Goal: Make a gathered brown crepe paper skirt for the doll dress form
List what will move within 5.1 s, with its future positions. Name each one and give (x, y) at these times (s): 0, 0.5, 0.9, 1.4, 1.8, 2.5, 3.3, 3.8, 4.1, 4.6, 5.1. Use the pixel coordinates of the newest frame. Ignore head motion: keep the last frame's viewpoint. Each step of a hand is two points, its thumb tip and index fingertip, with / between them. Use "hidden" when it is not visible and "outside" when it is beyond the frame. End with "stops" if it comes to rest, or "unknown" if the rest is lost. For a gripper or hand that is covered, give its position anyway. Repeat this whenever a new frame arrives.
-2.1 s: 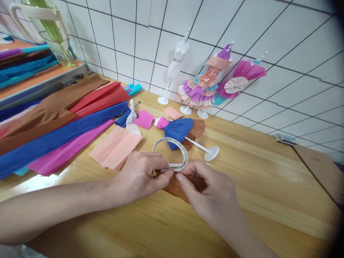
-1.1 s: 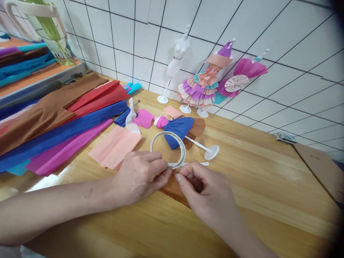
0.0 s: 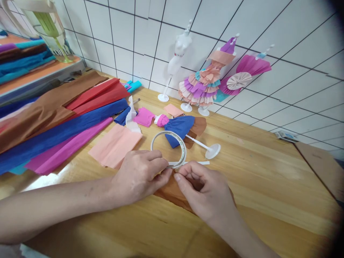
brown crepe paper piece: (176, 191) (177, 194) (177, 189) (189, 187) (191, 181) (191, 190) (185, 197) (187, 185) (188, 187) (187, 188) (189, 190)
white double-sided tape roll: (168, 149) (169, 150) (171, 151) (182, 148) (189, 142) (185, 150) (183, 159) (173, 145) (178, 151) (180, 151) (182, 154)
left hand: (169, 167)/(167, 171) (169, 168)/(165, 173) (171, 168)/(169, 171) (173, 169)/(179, 136) (179, 172)/(171, 174) (181, 177)/(179, 161) (183, 174)/(173, 183) (172, 160)/(169, 170) (175, 164)/(171, 173) (181, 166)/(176, 175) (179, 171)/(176, 183)
right hand: (178, 174)/(183, 185) (179, 172)/(183, 184) (180, 171)/(175, 173) (190, 165)/(188, 172) (197, 161)/(194, 166) (195, 166)/(192, 172) (190, 175)/(183, 175) (193, 174)/(188, 152) (195, 167)/(196, 172) (196, 172)/(194, 180) (193, 171)/(201, 181)

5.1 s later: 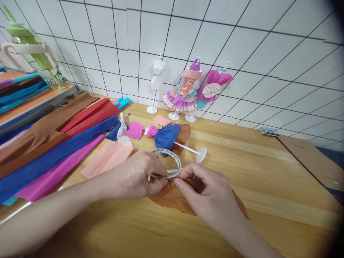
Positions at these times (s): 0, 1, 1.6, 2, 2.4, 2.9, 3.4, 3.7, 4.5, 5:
brown crepe paper piece: (174, 197) (194, 182) (177, 198) (174, 194) (185, 179) (173, 175) (171, 180) (172, 184) (173, 188) (175, 189)
white double-sided tape roll: (165, 163) (188, 142) (171, 160) (167, 159) (164, 155) (161, 150) (161, 152) (163, 155) (165, 156) (166, 157)
left hand: (164, 179)/(162, 192) (182, 186)/(173, 192) (175, 186)/(170, 183) (168, 176)/(160, 184) (163, 171)/(159, 181) (164, 166)/(155, 180) (165, 167)/(156, 180) (166, 170)/(161, 183) (167, 173)/(163, 185) (169, 175)/(168, 186)
right hand: (178, 178)/(185, 187) (197, 162)/(196, 164) (178, 176)/(176, 180) (177, 177)/(172, 159) (176, 176)/(181, 146) (182, 172)/(182, 180) (183, 175)/(182, 184) (184, 174)/(183, 183) (182, 175)/(180, 182) (183, 175)/(190, 185)

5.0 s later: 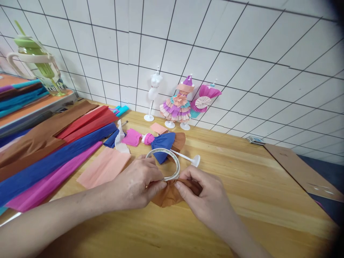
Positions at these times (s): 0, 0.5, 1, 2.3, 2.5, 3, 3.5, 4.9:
brown crepe paper piece: (171, 195) (171, 195) (169, 193) (168, 188) (164, 192) (174, 192) (165, 204) (185, 189)
white double-sided tape roll: (163, 164) (163, 164) (164, 165) (161, 163) (162, 165) (163, 166) (164, 172) (180, 165)
left hand: (166, 181)/(165, 192) (163, 182)/(161, 193) (164, 187)/(156, 198) (173, 177)/(155, 190) (173, 178)/(157, 193) (174, 185)/(158, 199) (174, 198)/(156, 203) (178, 180)/(167, 187)
right hand: (179, 181)/(185, 191) (178, 182)/(183, 190) (175, 180)/(190, 191) (176, 186)/(175, 191) (175, 190)/(171, 199) (177, 183)/(183, 194) (174, 190)/(172, 192) (189, 188)/(177, 172)

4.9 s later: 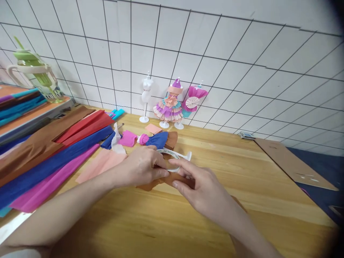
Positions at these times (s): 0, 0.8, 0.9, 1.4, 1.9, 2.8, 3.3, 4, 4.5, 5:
brown crepe paper piece: (173, 181) (175, 174) (178, 171) (174, 178) (173, 179) (174, 184) (176, 176) (166, 154) (168, 152) (165, 152)
white double-sided tape roll: (169, 160) (159, 149) (161, 151) (166, 153) (166, 153) (167, 154) (166, 153) (154, 135) (155, 132) (157, 129)
left hand: (168, 173)/(158, 180) (165, 161)/(159, 172) (166, 160)/(160, 171) (171, 162)/(160, 174) (170, 163)/(162, 174) (174, 167)/(164, 175) (168, 163)/(158, 173) (161, 141)/(157, 151) (161, 142)/(153, 152) (159, 139)/(154, 148)
right hand: (177, 180)/(166, 166) (178, 171)/(175, 147) (177, 169)/(176, 152) (176, 174)/(173, 180) (177, 171)/(172, 177) (176, 167)/(186, 176) (180, 177)/(178, 173) (163, 169)/(163, 164) (168, 169)/(166, 161) (182, 183)/(182, 195)

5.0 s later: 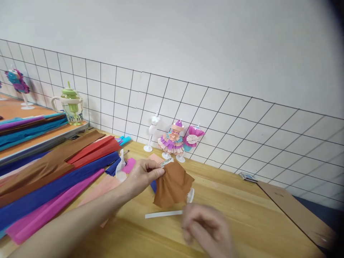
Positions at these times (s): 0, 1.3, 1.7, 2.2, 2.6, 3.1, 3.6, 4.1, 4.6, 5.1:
brown crepe paper piece: (173, 185) (178, 223) (180, 223) (179, 221) (179, 222) (175, 224) (176, 217) (180, 214) (180, 216) (184, 220)
white double-sided tape roll: (167, 162) (174, 188) (174, 187) (175, 188) (174, 189) (176, 196) (174, 190) (174, 184) stops
left hand: (168, 172)/(163, 179) (175, 202)/(168, 209) (179, 204)/(171, 208) (179, 205)/(170, 209) (180, 207)/(171, 213) (179, 193)/(176, 208) (182, 203)/(167, 217) (183, 199)/(168, 212) (186, 200)/(167, 211) (186, 204)/(169, 209)
right hand: (191, 217)/(190, 235) (183, 209)/(183, 217) (186, 208)/(191, 219) (186, 207)/(191, 216) (183, 206)/(184, 202) (181, 214)/(184, 220) (179, 202)/(180, 193) (183, 205)/(184, 214) (181, 207)/(180, 214) (181, 206)/(191, 218)

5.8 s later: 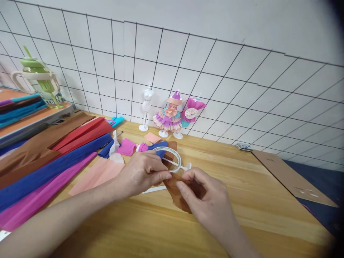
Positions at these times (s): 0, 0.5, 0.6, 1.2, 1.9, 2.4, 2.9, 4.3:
brown crepe paper piece: (177, 191) (176, 153) (176, 156) (173, 168) (174, 183) (174, 196) (177, 199) (177, 201)
white double-sided tape roll: (167, 159) (157, 143) (158, 144) (160, 148) (167, 155) (168, 157) (169, 160) (171, 161)
left hand: (174, 173)/(157, 186) (161, 150)/(158, 162) (163, 151)/(159, 164) (166, 155)/(161, 167) (173, 175)/(170, 176) (174, 176)/(170, 180) (176, 179)/(171, 182) (177, 183)/(170, 184)
right hand: (180, 180)/(185, 190) (205, 186)/(208, 187) (178, 186)/(179, 178) (169, 180)/(169, 172) (193, 180)/(188, 181) (180, 188)/(177, 197) (184, 184)/(180, 188) (183, 188)/(178, 193)

